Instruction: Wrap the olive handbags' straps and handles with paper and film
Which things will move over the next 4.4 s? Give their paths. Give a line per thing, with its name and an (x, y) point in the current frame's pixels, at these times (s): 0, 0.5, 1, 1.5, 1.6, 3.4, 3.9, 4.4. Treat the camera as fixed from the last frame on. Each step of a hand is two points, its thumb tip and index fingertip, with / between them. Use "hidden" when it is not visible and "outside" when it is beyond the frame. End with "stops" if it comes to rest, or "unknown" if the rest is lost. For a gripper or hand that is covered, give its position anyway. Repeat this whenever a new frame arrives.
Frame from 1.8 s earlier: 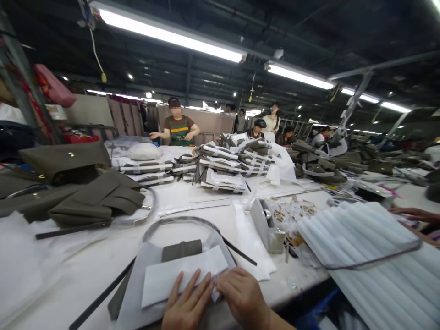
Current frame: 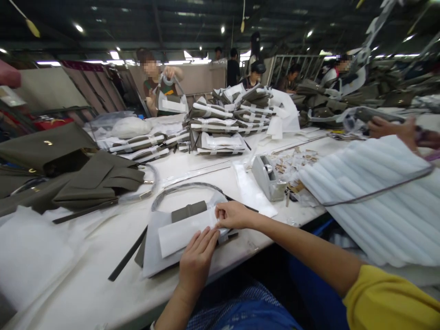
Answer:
right hand: (218, 227)/(218, 220) (277, 170)/(278, 175) unknown

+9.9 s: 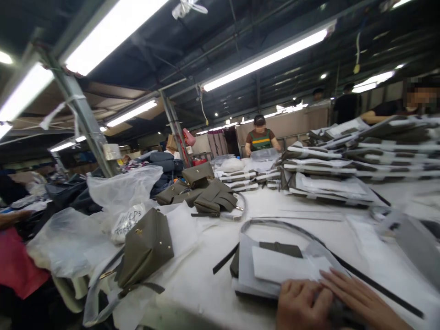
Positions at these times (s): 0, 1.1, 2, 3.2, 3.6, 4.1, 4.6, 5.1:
olive handbag wrapped in white paper: (282, 268) (274, 256) (269, 245) (296, 260) (291, 274) (290, 275) (290, 276) (288, 272)
left hand: (331, 298)/(330, 289) (263, 291)/(262, 261) (244, 270)/(253, 252) (272, 283)/(275, 263) (279, 306)/(286, 287) (277, 307)/(285, 288) stops
right hand: (341, 322)/(320, 282) (296, 309)/(304, 305) (376, 281)/(366, 278) (292, 328)/(280, 306) (274, 243)/(274, 243) (254, 229)/(259, 231) (254, 240)/(253, 240) (253, 231)/(253, 234)

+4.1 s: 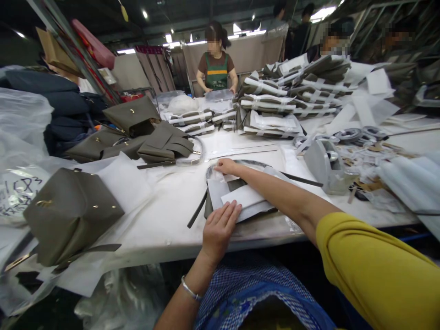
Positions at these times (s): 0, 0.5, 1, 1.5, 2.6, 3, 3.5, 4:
olive handbag wrapped in white paper: (242, 194) (244, 196) (243, 193) (245, 193) (252, 188) (254, 183) (253, 181) (254, 188)
left hand: (234, 219)/(241, 205) (235, 220)/(240, 206) (234, 220)/(240, 205) (234, 221)/(237, 207) (232, 210)/(232, 192) (232, 198)/(230, 180) (233, 195)/(229, 178) (234, 212)/(235, 195)
right hand: (213, 168)/(217, 169) (214, 177)/(214, 177) (214, 170)/(214, 172) (227, 201)/(221, 203) (250, 226)/(247, 214) (225, 217)/(230, 203) (226, 208)/(225, 206) (240, 242)/(245, 249)

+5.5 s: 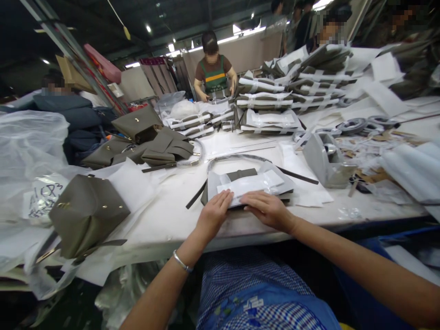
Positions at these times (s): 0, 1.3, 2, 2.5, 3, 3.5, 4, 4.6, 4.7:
left hand: (225, 208)/(233, 193) (225, 206)/(232, 190) (225, 205)/(230, 191) (227, 207)/(229, 191) (225, 206)/(229, 193) (224, 206)/(228, 194) (221, 209)/(226, 199) (222, 209)/(227, 196) (222, 209)/(228, 196)
right hand: (248, 208)/(238, 201) (234, 224)/(230, 225) (237, 224)/(233, 224) (237, 228)/(228, 230) (233, 216)/(227, 218) (232, 198)/(229, 200) (226, 194)/(230, 195) stops

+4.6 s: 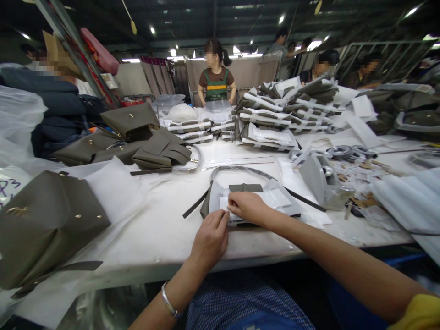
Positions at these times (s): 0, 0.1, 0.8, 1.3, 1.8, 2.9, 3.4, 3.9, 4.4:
olive handbag wrapped in white paper: (250, 201) (252, 200) (252, 203) (252, 202) (252, 201) (248, 204) (245, 205) (242, 204) (241, 204)
piece of clear tape: hidden hidden hidden (353, 177) (356, 217) (235, 221) (229, 218) (227, 215) (225, 215)

